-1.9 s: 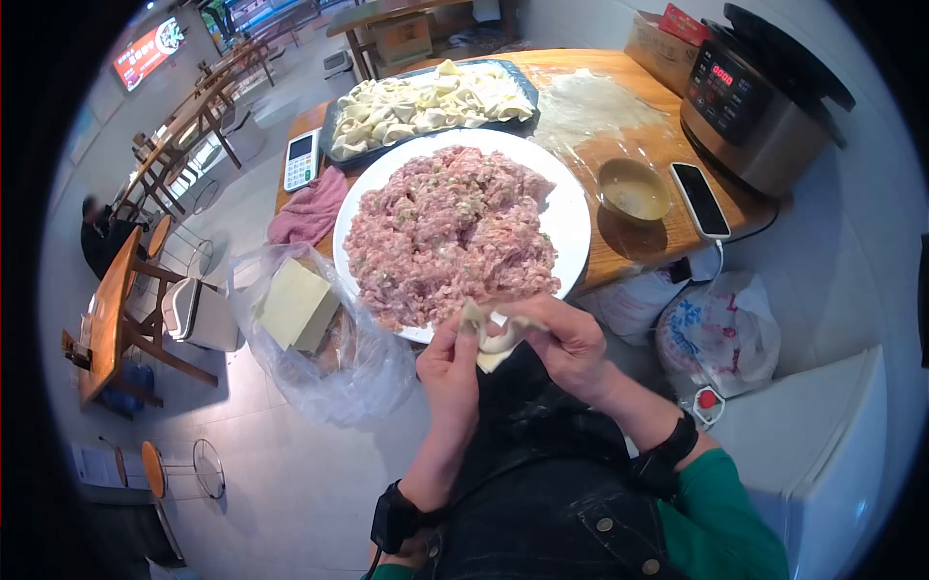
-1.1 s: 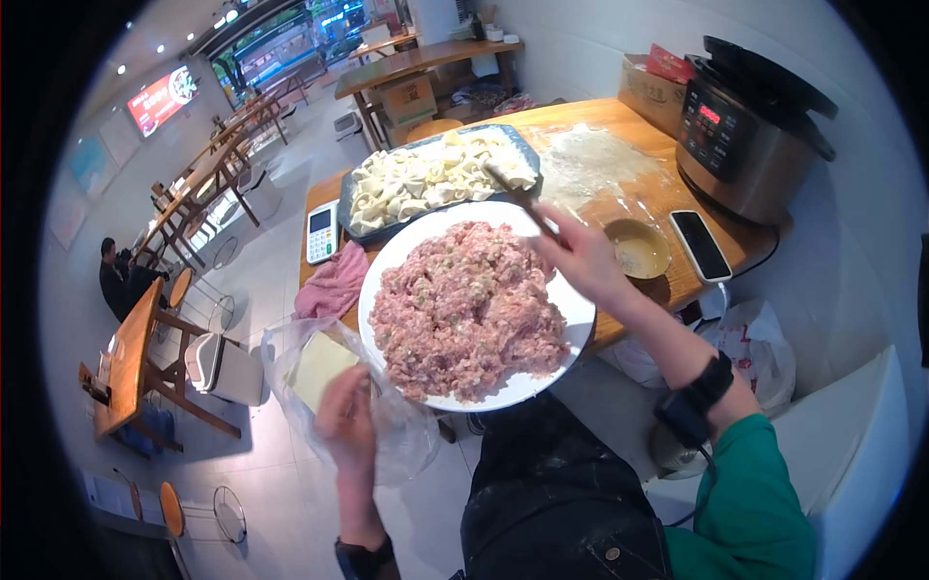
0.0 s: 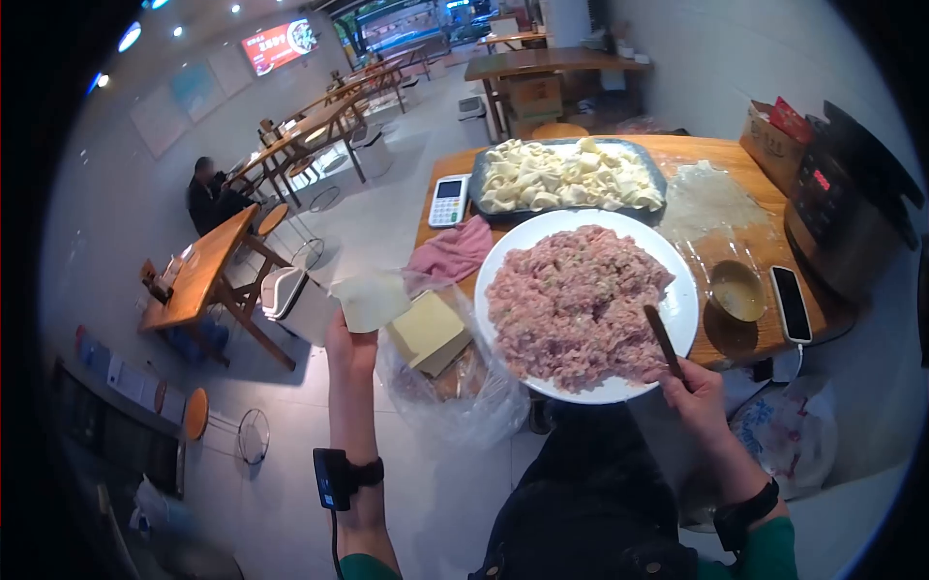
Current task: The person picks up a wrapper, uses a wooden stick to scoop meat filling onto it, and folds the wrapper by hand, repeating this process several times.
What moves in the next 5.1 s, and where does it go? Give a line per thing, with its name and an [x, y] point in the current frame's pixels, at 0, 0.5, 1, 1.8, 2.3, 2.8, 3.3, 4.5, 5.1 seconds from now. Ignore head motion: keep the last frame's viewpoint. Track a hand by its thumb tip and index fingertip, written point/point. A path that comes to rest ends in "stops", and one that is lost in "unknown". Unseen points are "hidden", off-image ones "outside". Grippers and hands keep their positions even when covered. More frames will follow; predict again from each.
flat wooden stick: [666, 345] [534, 417] [667, 372] [662, 384] [645, 435] [644, 408] [637, 402] [651, 382] [626, 380]
wonton wrapper: [372, 300] [564, 405] [579, 452] [609, 426] [579, 439] [578, 399] [567, 393] [600, 400] [636, 372]
left hand: [343, 300]/[357, 288] [518, 404]/[549, 390] [556, 441]/[575, 435] [583, 410]/[606, 401] [553, 427]/[576, 416] [514, 386]/[558, 348] [537, 370]/[536, 345] [560, 382]/[567, 364] [606, 396]/[622, 372]
right hand: [660, 378]/[650, 368] [577, 431]/[560, 400] [715, 398]/[695, 377] [697, 406]/[674, 384] [676, 450]/[660, 426] [647, 420]/[626, 404] [681, 406]/[673, 390] [618, 406]/[619, 393] [644, 367]/[659, 362]

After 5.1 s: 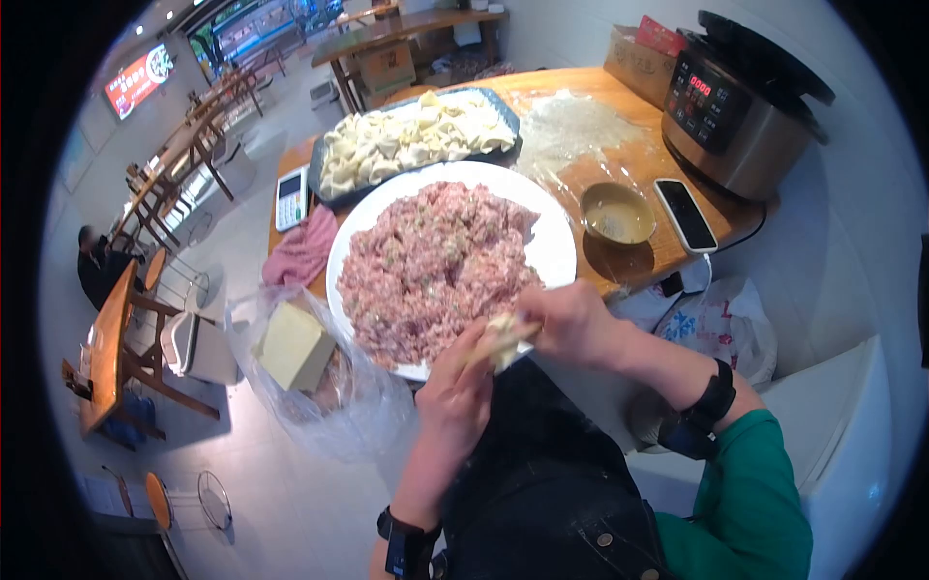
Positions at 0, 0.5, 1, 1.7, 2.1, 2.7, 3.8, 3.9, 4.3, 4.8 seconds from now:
flat wooden stick: [501, 345] [483, 204] [528, 313] [525, 344] [519, 353] [513, 359] [553, 323] [548, 328] [529, 399] [526, 381]
wonton wrapper: hidden [290, 333] [289, 331] [287, 329] [265, 331] [223, 327] [502, 404] [501, 401] [484, 411] [444, 400]
left hand: [482, 368]/[489, 339] [294, 356]/[291, 342] [298, 345]/[294, 346] [297, 342]/[295, 334] [244, 324]/[253, 324] [191, 325]/[209, 305] [472, 391]/[498, 378] [469, 388]/[495, 373] [447, 400]/[475, 382] [382, 389]/[417, 344]
right hand: [518, 325]/[534, 315] [513, 233]/[505, 210] [561, 337]/[543, 316] [558, 362]/[543, 343] [556, 369]/[536, 350] [551, 373]/[530, 352] [600, 336]/[570, 320] [596, 343]/[567, 326] [589, 405]/[558, 392] [537, 391]/[498, 382]

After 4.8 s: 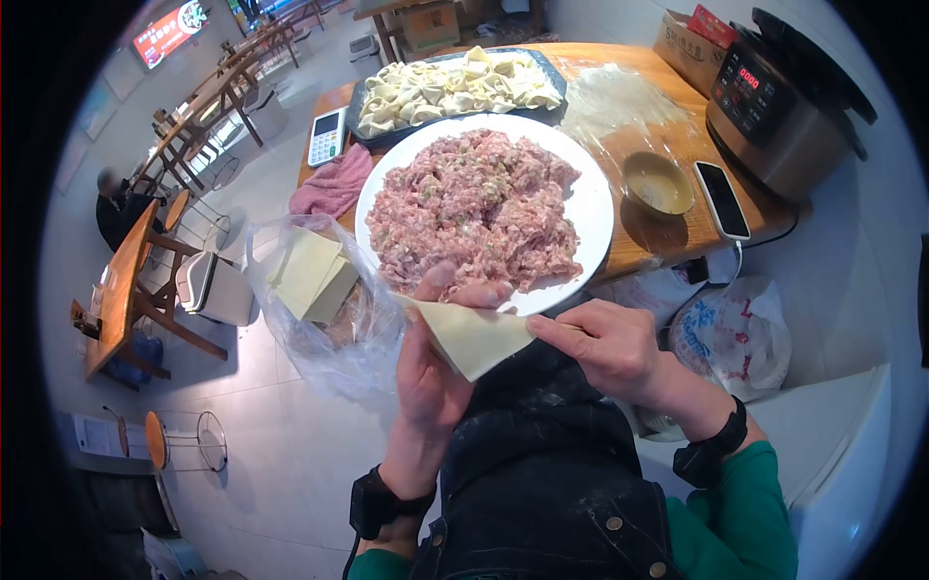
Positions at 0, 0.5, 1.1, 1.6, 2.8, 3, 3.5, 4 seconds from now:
flat wooden stick: [559, 325] [537, 321] [637, 192] [522, 297] [568, 76] [529, 198] [572, 262] [573, 293]
wonton wrapper: [472, 333] [476, 317] [492, 322] [497, 318] hidden hidden hidden hidden
wonton wrapper: hidden hidden hidden hidden [310, 248] [310, 248] [299, 247] [246, 252]
left hand: [408, 314]/[452, 271] [444, 300]/[452, 265] [476, 297]/[487, 281] [462, 297]/[466, 271] [362, 287]/[361, 259] [312, 280]/[311, 267] [315, 270]/[314, 265] [225, 265]/[236, 246]
right hand: [567, 339]/[531, 321] [571, 338]/[544, 320] [667, 215]/[663, 216] [522, 361]/[532, 318] [570, 124]/[573, 104] [565, 227]/[554, 202] [603, 288]/[591, 263] [611, 318]/[592, 293]

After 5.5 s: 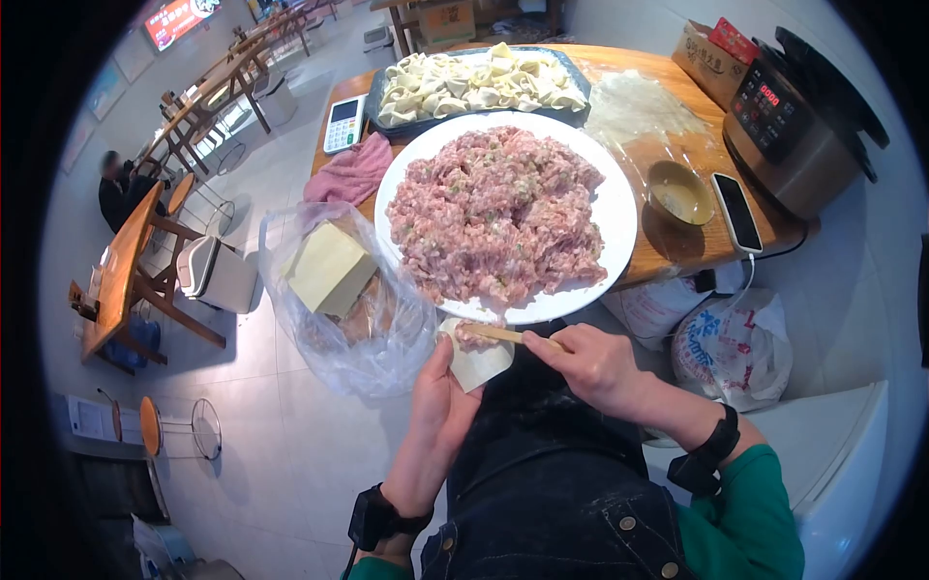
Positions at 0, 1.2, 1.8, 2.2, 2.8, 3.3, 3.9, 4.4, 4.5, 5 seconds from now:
flat wooden stick: [508, 335] [556, 259] [519, 280] [548, 289] [690, 206] [557, 267] [576, 275] [533, 92] [522, 59] [533, 230]
wonton wrapper: [476, 352] [467, 312] [454, 300] [454, 278] [507, 290] [527, 320] [520, 310] [475, 232] [448, 69] hidden
left hand: [440, 335]/[465, 317] [426, 312]/[453, 287] [402, 279]/[429, 274] [380, 286]/[429, 226] [459, 274]/[473, 258] [506, 300]/[511, 279] [482, 298]/[491, 279] [455, 291]/[459, 259] [381, 271]/[373, 238] [335, 265]/[329, 266]
right hand: [563, 357]/[530, 337] [595, 282]/[578, 265] [559, 304]/[517, 279] [549, 308]/[516, 287] [718, 222]/[714, 215] [595, 293]/[593, 291] [536, 306]/[531, 280] [497, 216]/[515, 212] [500, 99]/[506, 89] [570, 262]/[551, 240]

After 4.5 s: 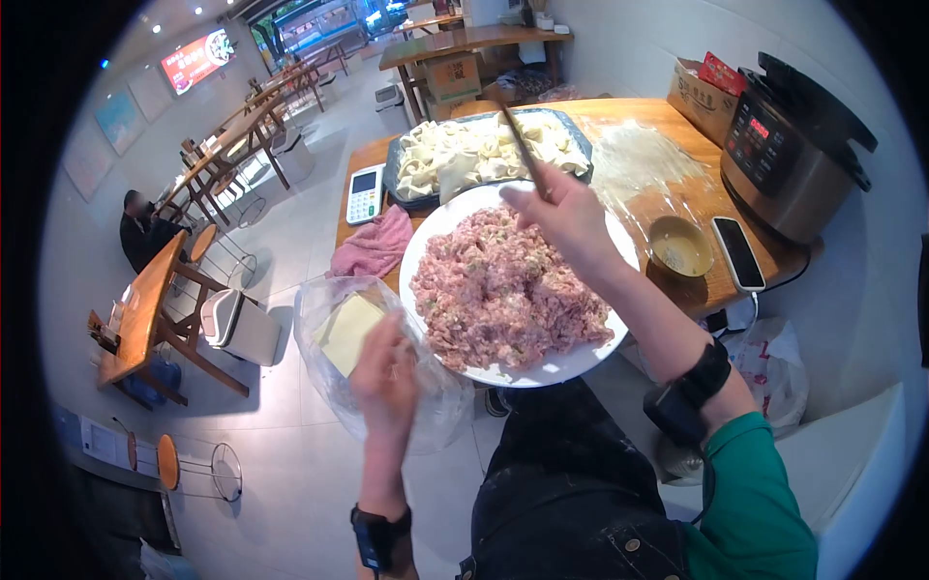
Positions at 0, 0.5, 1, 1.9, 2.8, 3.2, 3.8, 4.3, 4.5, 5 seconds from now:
flat wooden stick: [523, 149] [543, 303] [581, 343] [555, 360] [544, 365] [520, 387] [530, 417] [532, 388] [565, 386] [570, 376]
wonton wrapper: [350, 331] [350, 331] [351, 319] [295, 325] [491, 424] [491, 418] [491, 417] [490, 421] [478, 403] [488, 386]
left hand: [410, 344]/[402, 316] [365, 335]/[361, 336] [368, 335]/[365, 329] [260, 337]/[283, 311] [469, 408]/[491, 395] [465, 397]/[488, 382] [454, 407]/[481, 383] [436, 397]/[472, 363] [423, 382]/[456, 338] [455, 365]/[457, 339]
right hand: [506, 192]/[511, 176] [576, 331]/[559, 311] [613, 370]/[597, 348] [598, 380]/[581, 359] [588, 390]/[564, 370] [573, 408]/[545, 389] [574, 424]/[553, 413] [570, 411]/[533, 389] [573, 397]/[536, 389] [620, 376]/[606, 361]

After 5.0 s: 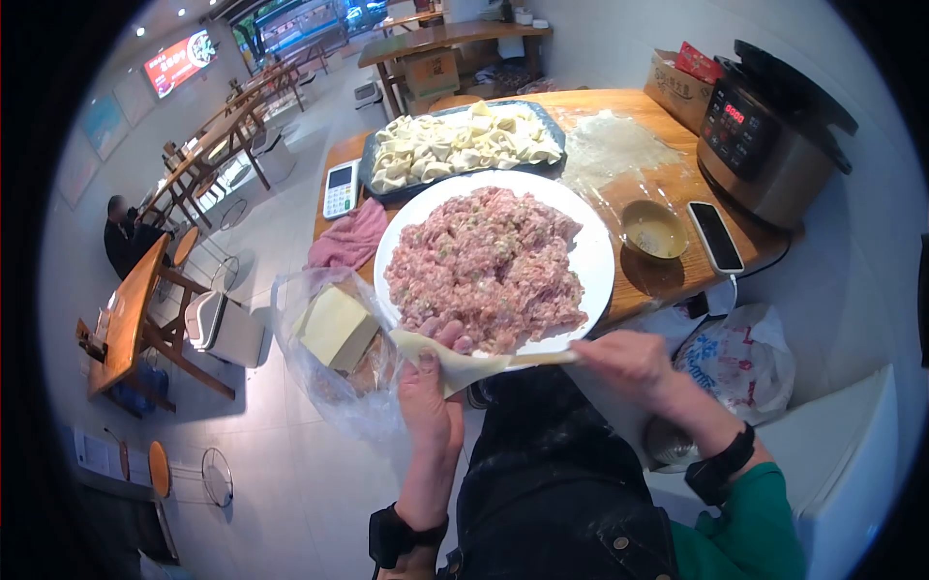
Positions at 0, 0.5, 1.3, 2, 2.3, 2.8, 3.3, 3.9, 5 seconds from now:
flat wooden stick: [543, 358] [632, 234] [547, 343] [509, 121] [484, 245] [552, 331] [525, 343] [521, 344] [528, 383]
wonton wrapper: [453, 364] [493, 372] [496, 366] [431, 142] hidden hidden hidden hidden hidden
wonton wrapper: hidden hidden hidden [322, 311] [322, 311] [299, 315] [414, 398] [477, 403] [472, 405]
left hand: [426, 349]/[429, 324] [474, 348]/[485, 336] [458, 356]/[467, 331] [369, 335]/[364, 308] [338, 335]/[339, 329] [295, 313]/[297, 310] [374, 399]/[399, 374] [455, 390]/[477, 377] [442, 393]/[469, 376]
right hand: [594, 357]/[579, 342] [661, 254]/[659, 256] [524, 366]/[518, 347] [491, 163]/[494, 155] [518, 272]/[506, 247] [583, 354]/[568, 329] [584, 365]/[559, 346] [576, 363]/[549, 343] [582, 400]/[555, 381]

